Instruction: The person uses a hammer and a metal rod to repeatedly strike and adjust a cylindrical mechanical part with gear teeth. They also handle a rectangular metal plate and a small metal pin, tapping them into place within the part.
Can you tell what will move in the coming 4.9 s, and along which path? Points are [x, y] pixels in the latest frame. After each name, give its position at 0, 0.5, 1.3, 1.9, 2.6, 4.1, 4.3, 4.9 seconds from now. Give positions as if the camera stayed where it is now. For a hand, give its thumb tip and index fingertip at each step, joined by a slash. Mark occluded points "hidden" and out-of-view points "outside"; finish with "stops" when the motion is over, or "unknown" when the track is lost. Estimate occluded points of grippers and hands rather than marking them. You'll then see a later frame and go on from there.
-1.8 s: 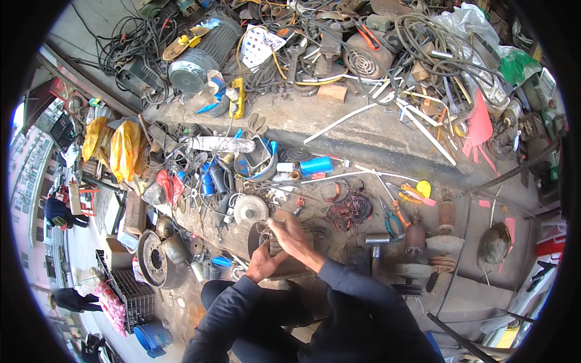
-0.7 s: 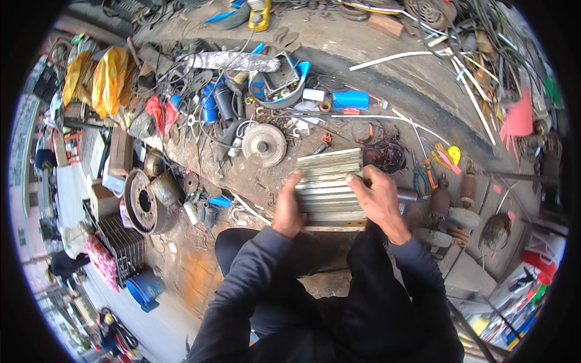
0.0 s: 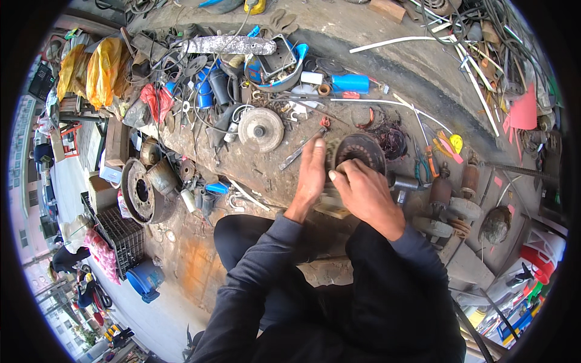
finned cylindrical motor stator housing: [352, 168] [326, 178] [334, 169] stops
steel hammer with cylindrical head: [404, 188] [404, 188] [405, 185] [415, 196] [347, 178] [362, 180] [367, 178] [367, 152]
left hand: [313, 143]/[312, 136] [289, 155]/[303, 149] [302, 153]/[307, 147] [269, 136]/[273, 131] [276, 132]/[277, 127] [286, 135]/[283, 128] [288, 135]/[284, 129] [291, 135]/[288, 130]
right hand: [341, 171]/[349, 171] [364, 170]/[362, 164] [398, 197]/[410, 191] [401, 211]/[402, 217] [357, 201]/[371, 196] [369, 203]/[383, 200] [374, 199]/[388, 195] [378, 176]/[391, 172]

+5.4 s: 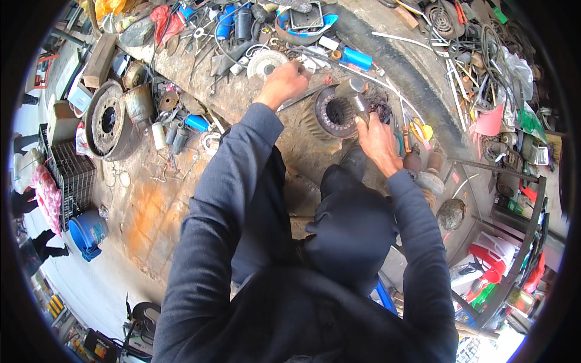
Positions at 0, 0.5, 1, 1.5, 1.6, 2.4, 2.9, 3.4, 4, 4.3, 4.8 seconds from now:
steel hammer with cylindrical head: [357, 94] [339, 102] [354, 128] [359, 137] [360, 138] [368, 149] [372, 153] [374, 152] [371, 145] [371, 138] [373, 151]
thin metal punch rod: hidden hidden hidden hidden hidden hidden hidden hidden [392, 8] outside [343, 45]
left hand: [308, 75]/[301, 73] [310, 75]/[304, 72] [324, 84]/[300, 80] [315, 81]/[303, 77] [307, 83]/[303, 78] [336, 29]/[335, 26] [393, 0]/outside [394, 2]/outside outside outside [352, 39]/[352, 43]
right hand: [359, 119]/[370, 119] [346, 130]/[359, 127] [361, 149]/[368, 146] [386, 143]/[387, 148] [385, 147]/[388, 153] [366, 164]/[365, 163] [365, 162]/[361, 167] [365, 163]/[361, 166] [369, 156]/[366, 162] [369, 144]/[367, 150] [368, 154]/[368, 161]

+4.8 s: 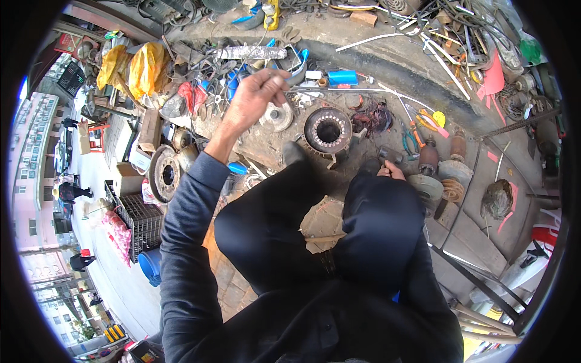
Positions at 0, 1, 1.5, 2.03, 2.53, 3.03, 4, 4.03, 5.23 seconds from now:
steel hammer with cylindrical head: [389, 157] [389, 159] [389, 160] [398, 138] [344, 89] [357, 98] [370, 91] [370, 91] [340, 98]
thin metal punch rod: [280, 83] [321, 93] [323, 94] [336, 107] [337, 107] [337, 107] [325, 102] [325, 102] hidden
left hand: [280, 77]/[289, 77] [327, 94]/[330, 93] [329, 95]/[332, 95] [338, 110]/[337, 109] [341, 109]/[340, 107] [338, 110]/[336, 109] [329, 106]/[328, 107] [329, 106]/[328, 107] [331, 114]/[331, 109]
right hand: [385, 161]/[386, 168] [388, 167]/[385, 173] [387, 167]/[383, 173] [394, 152]/[389, 163] [356, 109]/[372, 106] [364, 121]/[378, 123] [368, 115]/[372, 125] [367, 114]/[372, 124] [350, 114]/[364, 110]

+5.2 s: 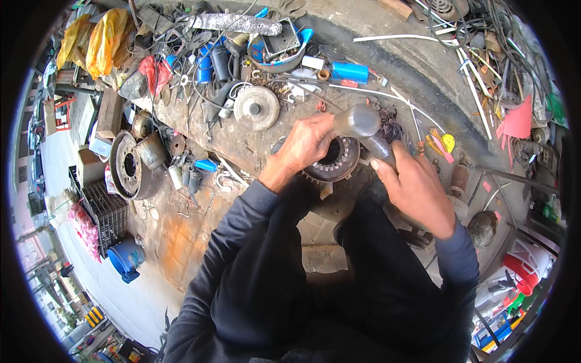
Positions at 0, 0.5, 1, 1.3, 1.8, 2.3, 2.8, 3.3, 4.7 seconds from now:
steel hammer with cylindrical head: [365, 130] [370, 125] [381, 121] [389, 114] [364, 112] [350, 144] [384, 120] [379, 122] [337, 125]
thin metal punch rod: hidden [337, 126] [324, 113] [328, 118] [335, 124] [325, 119] [304, 121] [305, 125] [312, 137]
left hand: [337, 132]/[339, 127] [339, 131]/[337, 127] [329, 123]/[324, 121] [329, 124]/[328, 124] [335, 131]/[334, 127] [328, 126]/[327, 124] [311, 128]/[313, 128] [310, 130]/[310, 131] [313, 139]/[313, 135]
right hand: [377, 160]/[394, 154] [378, 158]/[392, 158] [382, 160]/[389, 160] [389, 156]/[397, 157] [375, 149]/[390, 143] [369, 170]/[384, 168] [386, 160]/[390, 162] [381, 163]/[388, 165] [354, 160]/[370, 157]

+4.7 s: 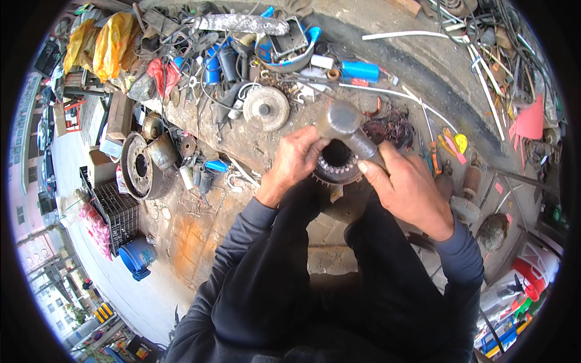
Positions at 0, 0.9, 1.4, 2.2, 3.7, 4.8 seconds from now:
steel hammer with cylindrical head: [347, 128] [373, 119] [343, 131] [367, 125] [391, 146] [362, 151]
thin metal punch rod: [322, 139] [315, 136] [320, 141] [310, 143] hidden [325, 151]
left hand: [323, 141]/[322, 137] [319, 141]/[318, 139] [321, 144]/[322, 139] [317, 146]/[315, 146] [322, 154]/[315, 152] [326, 158]/[324, 151]
right hand: [364, 164]/[381, 161] [377, 172]/[391, 165] [361, 170]/[379, 159] [375, 169]/[388, 166] [387, 168]/[391, 162] [367, 189]/[381, 177]

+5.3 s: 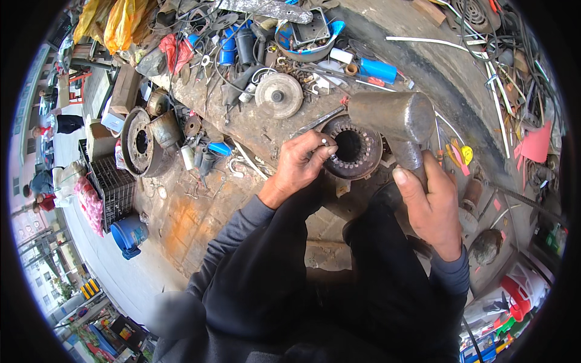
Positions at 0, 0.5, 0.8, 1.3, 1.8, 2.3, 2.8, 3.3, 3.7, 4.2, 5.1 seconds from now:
steel hammer with cylindrical head: [398, 126] [402, 132] [399, 134] [366, 166] [382, 160] [395, 156] [374, 168] [384, 164] [407, 154] [376, 178] [419, 153]
thin metal punch rod: [325, 142] [334, 153] [335, 154] [340, 158] [345, 162] [343, 160] [344, 164] stops
left hand: [332, 149]/[330, 147] [341, 159]/[337, 155] [341, 162]/[339, 156] [337, 167]/[344, 157] [342, 166]/[343, 161] [345, 166]/[344, 164] [344, 173]/[349, 166] [344, 170]/[345, 166] [350, 168]/[347, 165] [340, 177]/[350, 169] [352, 170]/[352, 167]
right hand: [394, 173]/[407, 170] [399, 176]/[410, 177] [398, 180]/[409, 178] [381, 201]/[398, 191] [389, 197]/[405, 189] [396, 198]/[409, 189] [388, 201]/[405, 195] [395, 199]/[410, 197] [405, 194]/[418, 191] [391, 206]/[410, 204] [416, 196]/[430, 197]

